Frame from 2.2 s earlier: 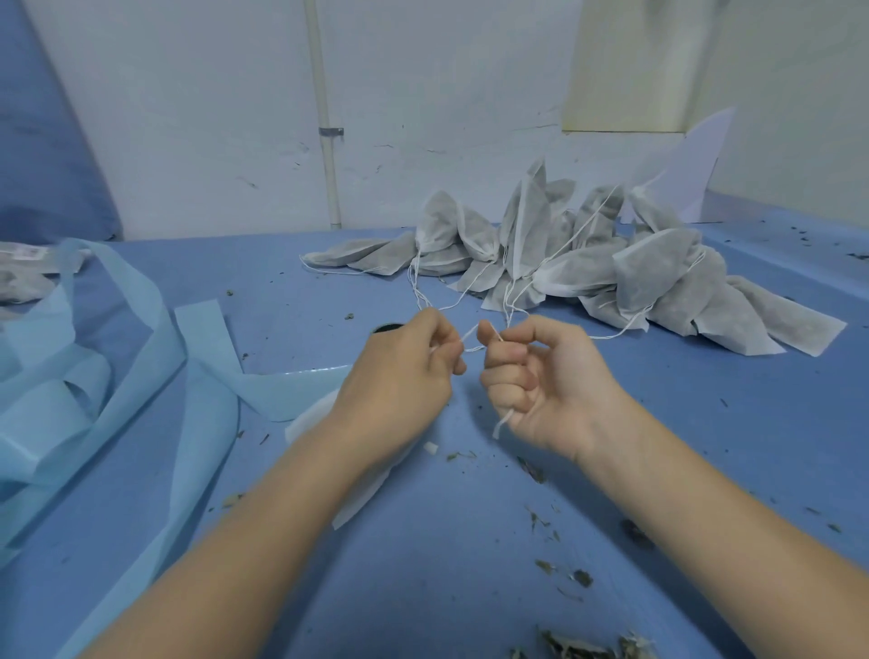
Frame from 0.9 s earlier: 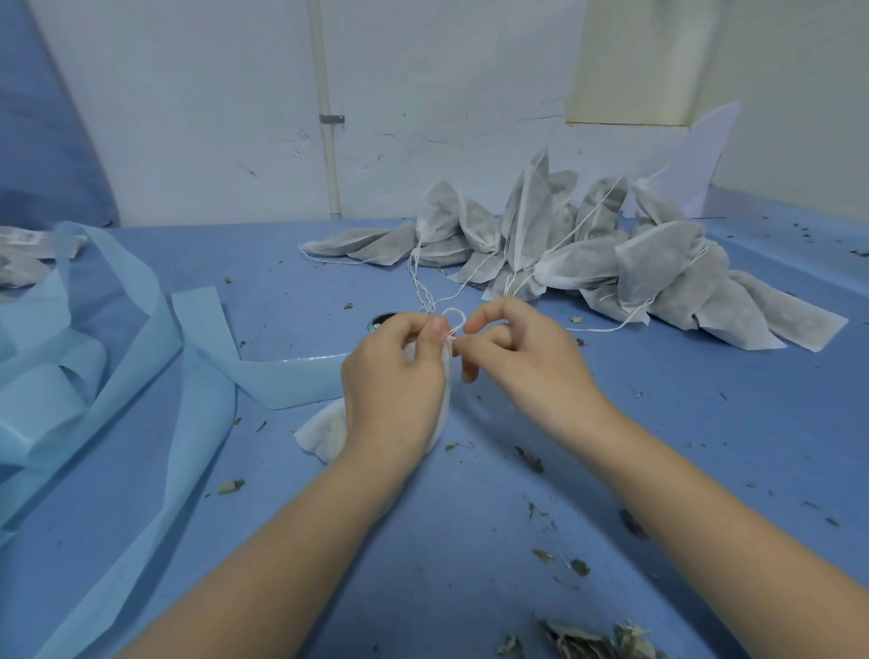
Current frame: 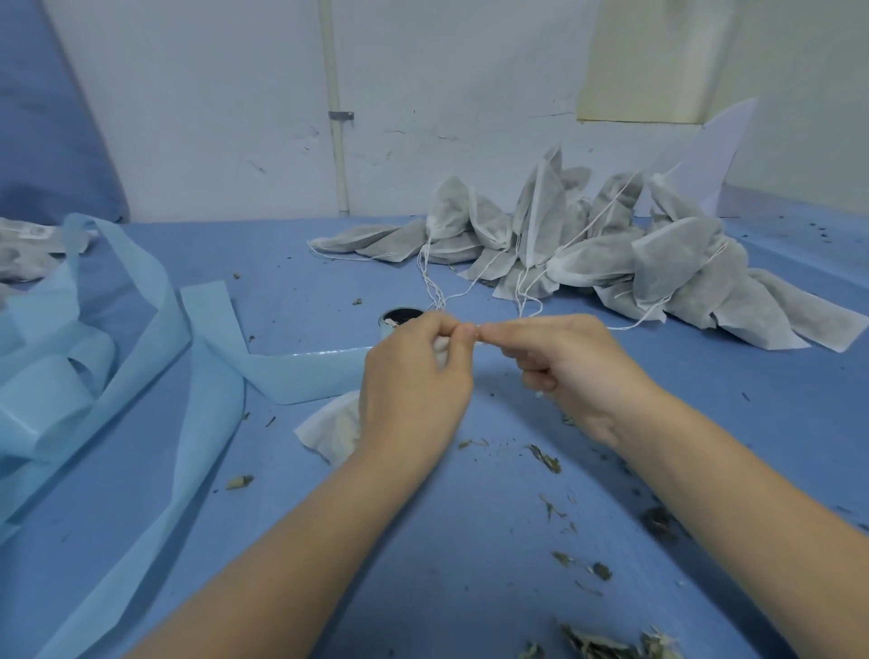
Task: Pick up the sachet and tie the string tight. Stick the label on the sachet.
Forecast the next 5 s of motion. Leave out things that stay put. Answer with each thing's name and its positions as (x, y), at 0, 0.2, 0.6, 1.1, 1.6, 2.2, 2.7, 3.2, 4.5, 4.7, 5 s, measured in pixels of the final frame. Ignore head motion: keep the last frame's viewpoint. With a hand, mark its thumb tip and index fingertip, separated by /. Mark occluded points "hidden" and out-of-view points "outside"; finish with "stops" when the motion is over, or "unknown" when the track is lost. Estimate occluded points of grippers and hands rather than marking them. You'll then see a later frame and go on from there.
white drawstring herb sachet: (346, 419) (347, 416) (349, 418) (345, 416) (486, 464) (509, 390) (488, 361) (463, 354) (390, 312) stops
label roll with trailing blue backing strip: (399, 323) (399, 323) (399, 323) (399, 323) (399, 323) (399, 323) (399, 323) hidden (415, 348) (413, 356) (411, 355)
left hand: (465, 314)/(471, 335) (455, 316)/(471, 341) (470, 307)/(480, 301) (458, 308)/(464, 312) (447, 301)/(461, 306) (464, 295)/(452, 295) (483, 331)/(495, 337) (468, 324)/(469, 328) (376, 279)/(357, 290) (372, 281)/(349, 291) (370, 282)/(348, 292)
right hand: (478, 332)/(474, 342) (477, 331)/(472, 338) (483, 317)/(478, 327) (476, 308)/(475, 312) (469, 308)/(477, 320) (546, 266)/(547, 267) (515, 295)/(518, 296) (497, 321)/(490, 312) (368, 366)/(397, 308) (417, 373)/(423, 317) (424, 361)/(427, 330)

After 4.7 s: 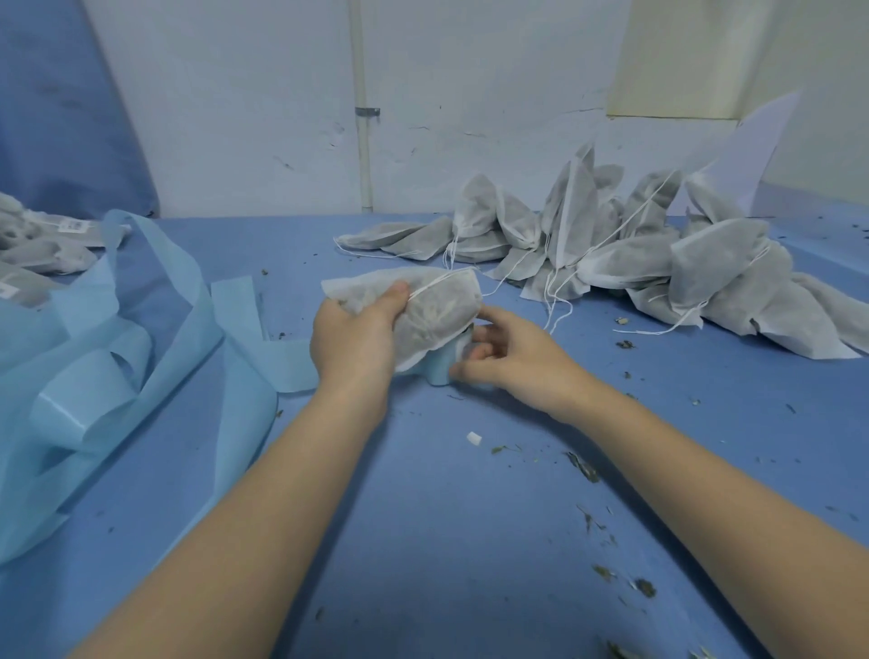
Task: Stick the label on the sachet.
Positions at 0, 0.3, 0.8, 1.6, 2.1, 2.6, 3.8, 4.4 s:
white drawstring herb sachet: (418, 312) (416, 312) (419, 315) (420, 315) (419, 314) (423, 300) (484, 325) (445, 299)
small white barcode label: hidden (461, 355) (461, 354) (472, 350) (460, 354) (471, 328) (506, 314) (453, 279)
left hand: (405, 281)/(380, 290) (403, 282)/(379, 291) (404, 283)/(378, 294) (406, 285)/(381, 296) (402, 284)/(376, 297) (412, 266)/(383, 274) (514, 344)/(484, 299) (423, 263)/(426, 283)
right hand: (447, 374)/(453, 318) (454, 362)/(457, 331) (455, 360)/(462, 336) (458, 354)/(476, 338) (442, 363)/(469, 367) (465, 342)/(481, 326) (500, 275)/(515, 260) (468, 285)/(518, 264)

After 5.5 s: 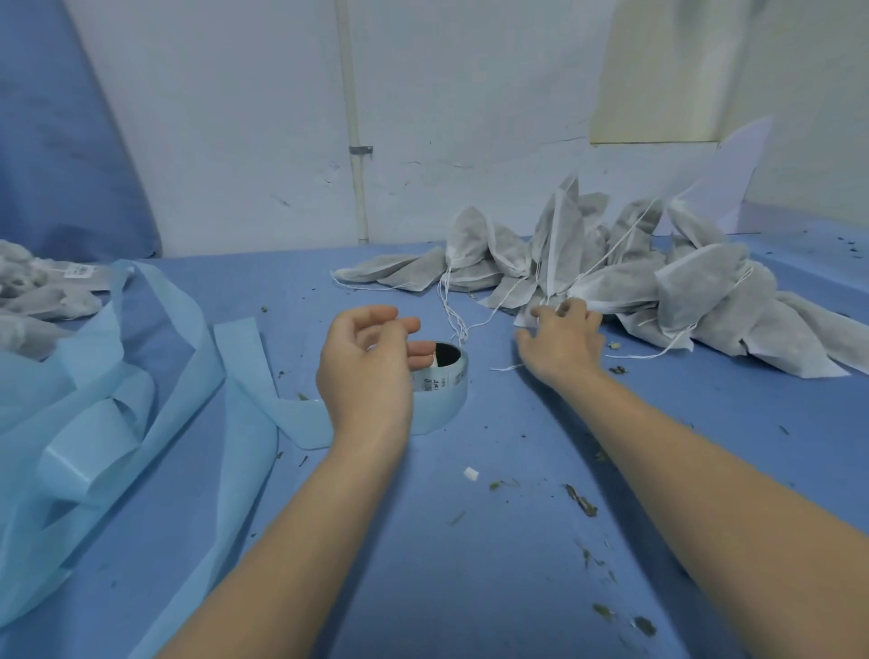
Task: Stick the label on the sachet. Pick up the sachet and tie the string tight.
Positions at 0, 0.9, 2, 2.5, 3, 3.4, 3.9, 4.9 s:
white drawstring herb sachet: (563, 239) (563, 268) (541, 399) (497, 413) (442, 437) (396, 468) (354, 474) (333, 483)
left hand: (398, 326)/(399, 313) (412, 339)/(421, 323) (588, 405)/(555, 373) (529, 440)/(498, 378) (433, 424)/(442, 405) (490, 425)/(470, 379) (467, 372)/(486, 395) (432, 373)/(450, 385)
right hand: (523, 323)/(536, 312) (532, 292)/(527, 317) (568, 328)/(543, 351) (553, 358)/(541, 353) (450, 381)/(471, 428) (457, 385)/(485, 438) (529, 385)/(503, 362) (453, 385)/(459, 383)

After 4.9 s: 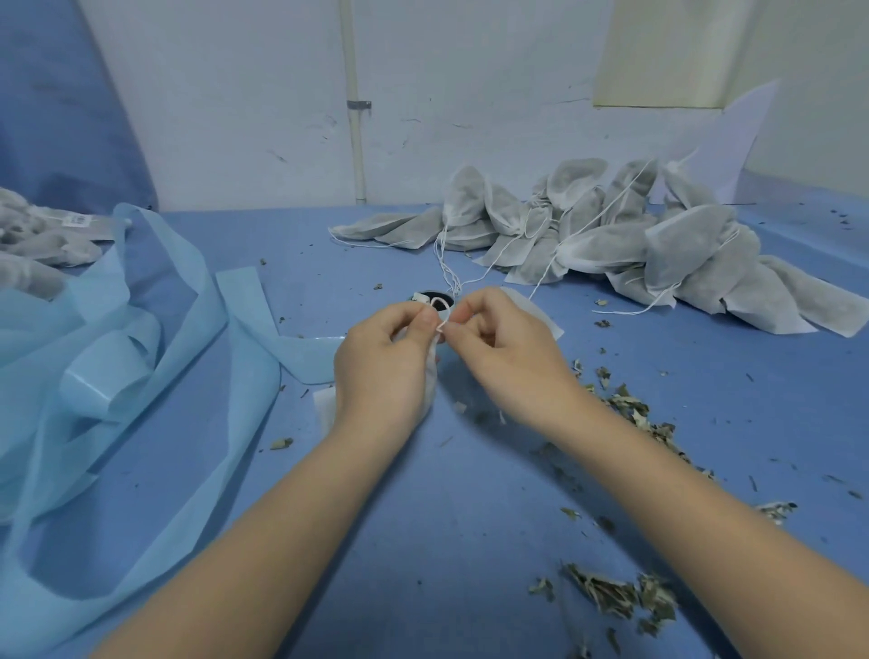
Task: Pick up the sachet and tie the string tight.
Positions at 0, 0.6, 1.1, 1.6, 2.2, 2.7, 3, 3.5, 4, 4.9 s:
white drawstring herb sachet: (333, 405) (311, 400) (320, 419) (322, 421) (326, 423) (440, 433) (454, 417) (479, 350) (452, 346) (397, 259)
left hand: (425, 313)/(442, 323) (448, 327)/(458, 335) (436, 320)/(446, 341) (446, 324)/(451, 313) (438, 301)/(451, 308) (384, 278)/(403, 284) (402, 282)/(423, 293) (456, 320)/(472, 343) (448, 319)/(454, 332) (367, 242)/(362, 255)
right hand: (445, 324)/(450, 321) (460, 322)/(464, 345) (455, 337)/(452, 344) (464, 323)/(461, 329) (451, 307)/(443, 318) (432, 298)/(435, 305) (486, 270)/(481, 277) (531, 267)/(530, 280) (460, 319)/(465, 318) (415, 336)/(430, 293)

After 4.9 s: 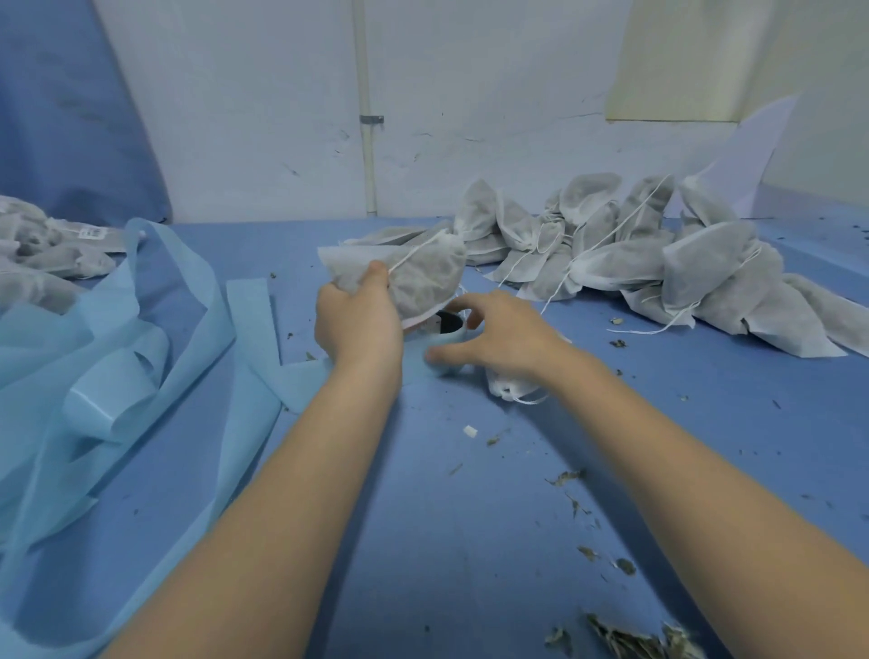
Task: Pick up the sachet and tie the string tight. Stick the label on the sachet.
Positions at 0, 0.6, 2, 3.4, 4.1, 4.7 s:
white drawstring herb sachet: (407, 277) (427, 292) (426, 295) (445, 277) (484, 284) (496, 296)
small white barcode label: hidden hidden (458, 353) (455, 331) (495, 284) (515, 302)
left hand: (377, 260)/(371, 272) (392, 271)/(378, 290) (389, 274)/(376, 292) (431, 256)/(419, 275) (498, 298)/(477, 275) (521, 291)/(503, 285)
right hand: (424, 355)/(440, 311) (459, 364)/(457, 335) (459, 356)/(458, 319) (440, 336)/(457, 328) (486, 290)/(507, 246) (511, 252)/(540, 232)

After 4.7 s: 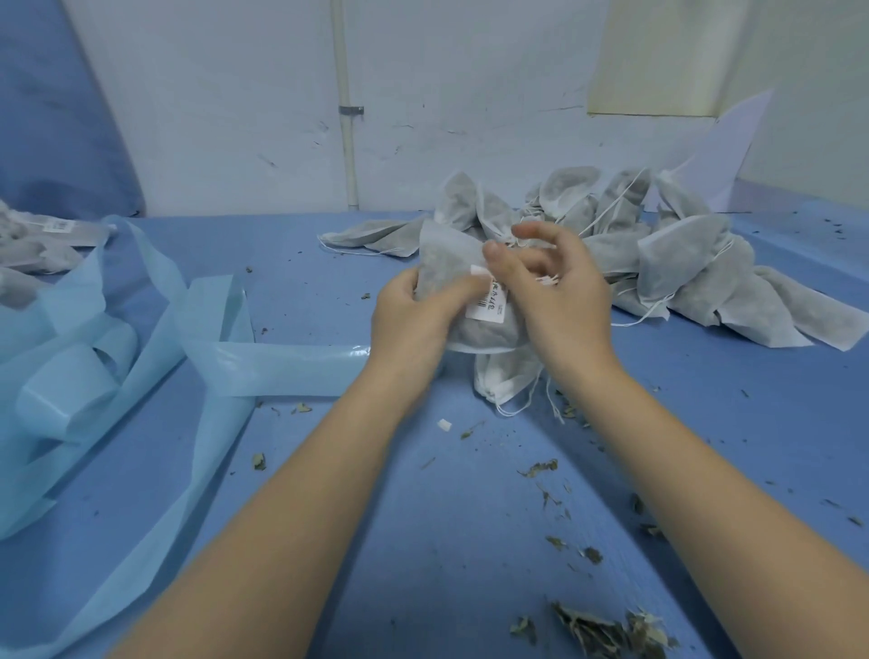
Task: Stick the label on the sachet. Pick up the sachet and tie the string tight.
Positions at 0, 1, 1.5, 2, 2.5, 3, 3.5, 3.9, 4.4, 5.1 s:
white drawstring herb sachet: (508, 367) (508, 367) (538, 351) (580, 337) (551, 335) (411, 380) (362, 392) (368, 403) (357, 417) (346, 425)
left hand: (493, 283)/(476, 277) (387, 289)/(414, 312) (502, 344)/(484, 332) (542, 334)/(563, 308) (557, 336)/(536, 279) (497, 370)/(500, 306) (484, 318)/(492, 345) (485, 326)/(484, 332) (479, 328)/(484, 340) (472, 334)/(491, 341)
right hand: (482, 244)/(512, 224) (326, 185)/(301, 207) (501, 297)/(491, 307) (544, 286)/(537, 312) (558, 267)/(538, 302) (495, 333)/(497, 336) (532, 301)/(539, 345) (516, 343)/(494, 313) (497, 351)/(450, 314) (478, 352)/(466, 363)

